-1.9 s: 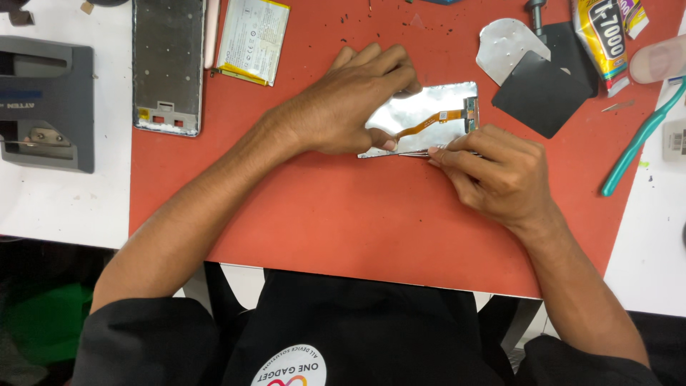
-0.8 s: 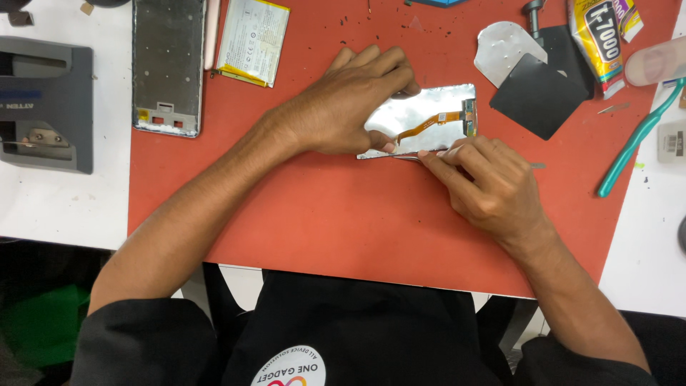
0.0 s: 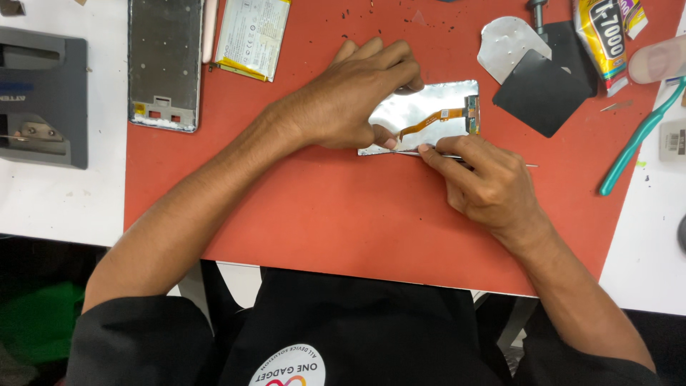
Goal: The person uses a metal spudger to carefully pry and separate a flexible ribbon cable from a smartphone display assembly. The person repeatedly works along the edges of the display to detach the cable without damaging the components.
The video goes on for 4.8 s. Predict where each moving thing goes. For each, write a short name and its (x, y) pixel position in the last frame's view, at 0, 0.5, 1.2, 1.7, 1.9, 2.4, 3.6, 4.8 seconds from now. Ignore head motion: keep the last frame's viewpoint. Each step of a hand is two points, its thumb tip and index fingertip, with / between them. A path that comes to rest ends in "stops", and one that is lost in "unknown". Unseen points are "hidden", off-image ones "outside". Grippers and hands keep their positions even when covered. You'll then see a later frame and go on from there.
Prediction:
thin metal tweezers (pry tool): (450, 157) (447, 158) (451, 157) (447, 160) (446, 161) (446, 162) (451, 156) (433, 158)
left hand: (394, 149)/(411, 96) (393, 148)/(411, 96) (384, 147)/(414, 98) (386, 147)/(416, 98) (388, 148)/(416, 99) (388, 146)/(415, 100) (392, 142)/(421, 104) (382, 155)/(427, 98)
right hand: (451, 149)/(423, 149) (447, 145)/(419, 150) (433, 155)/(431, 150) (432, 156)/(422, 148) (433, 156)/(424, 152) (439, 151)/(418, 154) (446, 146)/(434, 153) (434, 159)/(435, 151)

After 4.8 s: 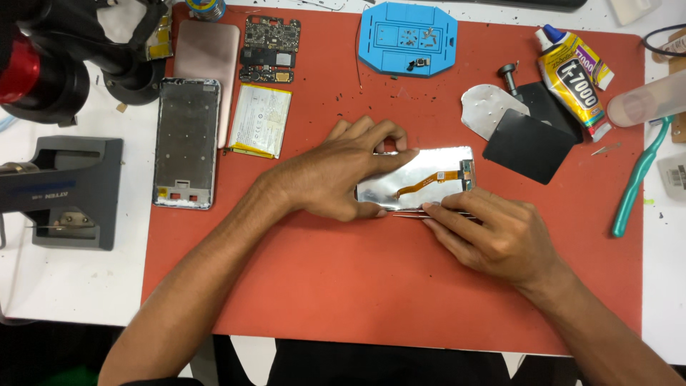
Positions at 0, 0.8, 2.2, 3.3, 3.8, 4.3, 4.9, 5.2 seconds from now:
thin metal tweezers (pry tool): (429, 214) (423, 215) (423, 212) (410, 213) (416, 213) (416, 213) (406, 213) (438, 214)
left hand: (381, 215)/(416, 160) (381, 203)/(415, 163) (383, 200)/(399, 175) (382, 201)/(401, 174) (383, 201)/(409, 170) (381, 199)/(417, 164) (381, 199)/(414, 165) (378, 200)/(412, 172)
right hand: (431, 215)/(430, 208) (431, 211)/(436, 221) (430, 208)/(436, 216) (418, 212)/(414, 211) (424, 210)/(427, 213) (425, 210)/(429, 213) (417, 211)/(417, 212) (427, 211)/(407, 204)

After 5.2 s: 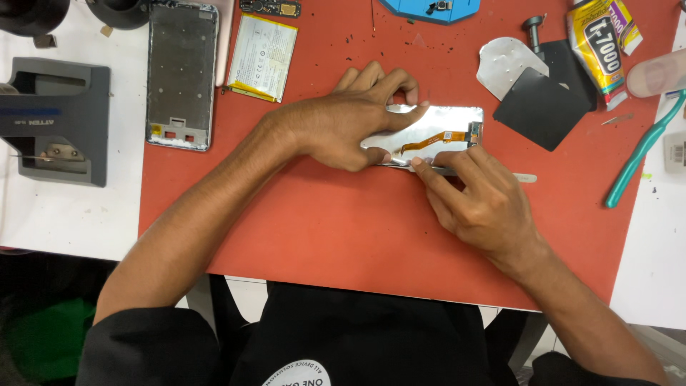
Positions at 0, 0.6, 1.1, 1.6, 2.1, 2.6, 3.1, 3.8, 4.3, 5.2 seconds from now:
right hand: (432, 167)/(413, 157) (426, 168)/(424, 164) (425, 171)/(441, 161) (440, 160)/(445, 171) (435, 165)/(451, 173) (446, 162)/(454, 175) (432, 168)/(450, 168) (440, 166)/(448, 164) (447, 166)/(448, 157) (421, 174)/(442, 161)

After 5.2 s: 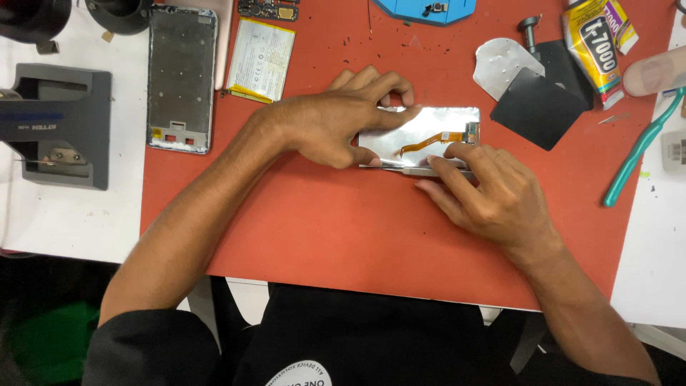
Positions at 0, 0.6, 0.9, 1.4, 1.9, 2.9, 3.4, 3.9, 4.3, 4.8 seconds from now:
left hand: (378, 166)/(419, 122) (375, 158)/(412, 128) (374, 157)/(404, 135) (377, 158)/(407, 135) (376, 158)/(411, 131) (376, 157)/(412, 129) (379, 156)/(425, 120) (380, 163)/(420, 125) (374, 159)/(400, 141) (375, 157)/(396, 141)
right hand: (417, 175)/(437, 162) (424, 169)/(437, 167) (427, 169)/(436, 158) (424, 168)/(437, 161) (426, 168)/(442, 166) (434, 166)/(442, 172) (442, 170)/(440, 172) (426, 176)/(436, 169) stops

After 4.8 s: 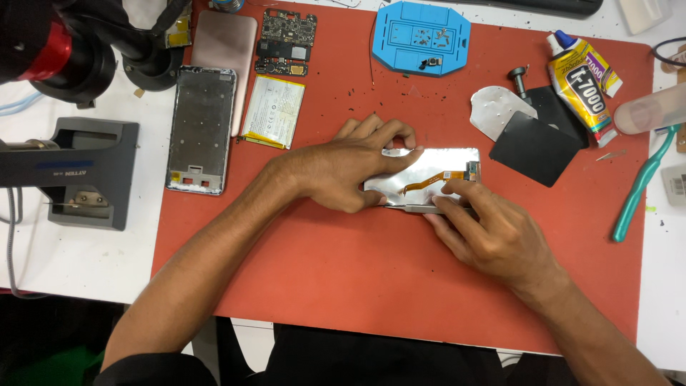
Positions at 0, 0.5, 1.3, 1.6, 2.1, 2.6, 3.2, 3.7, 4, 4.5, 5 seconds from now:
left hand: (382, 196)/(402, 181) (382, 195)/(405, 177) (382, 196)/(406, 176) (380, 195)/(409, 175) (381, 197)/(408, 174) (381, 196)/(407, 179) (380, 196)/(411, 174) (382, 199)/(419, 165) (383, 196)/(413, 173) (382, 197)/(409, 173) (383, 198)/(421, 163)
right hand: (432, 210)/(438, 199) (428, 210)/(437, 199) (429, 210)/(436, 199) (429, 209)/(434, 200) (427, 212)/(434, 196) (429, 211)/(438, 200) (447, 199)/(444, 206) (448, 200)/(442, 207) (431, 207)/(439, 195) (431, 209)/(440, 202) (442, 202)/(445, 207)

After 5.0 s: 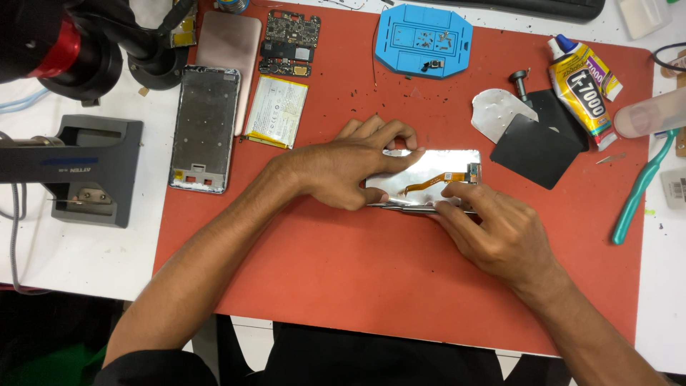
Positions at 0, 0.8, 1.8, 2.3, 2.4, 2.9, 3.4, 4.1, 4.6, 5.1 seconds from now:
thin metal tweezers (pry tool): (431, 209) (433, 210) (431, 205) (445, 202) (445, 205) (444, 215) (451, 209) (460, 222) (462, 190) (445, 196)
silver phone display with orange ribbon cable: (422, 178) (423, 179) (423, 179) (438, 172) (440, 172) (428, 175) stops
left hand: (384, 199)/(422, 164) (383, 199)/(414, 171) (394, 199)/(421, 164) (435, 211)/(434, 200) (443, 210)/(431, 201) (431, 221)/(426, 222) (436, 213)/(448, 200) (442, 226)/(437, 225) (380, 114)/(371, 120) (367, 131)/(374, 112)
right hand: (443, 203)/(445, 208) (433, 211)/(442, 202) (440, 203)/(437, 193) (458, 201)/(455, 192) (456, 203)/(455, 198) (449, 214)/(459, 212) (459, 209)/(465, 210) (463, 224)/(480, 241) (463, 196)/(455, 178) (449, 198)/(446, 184)

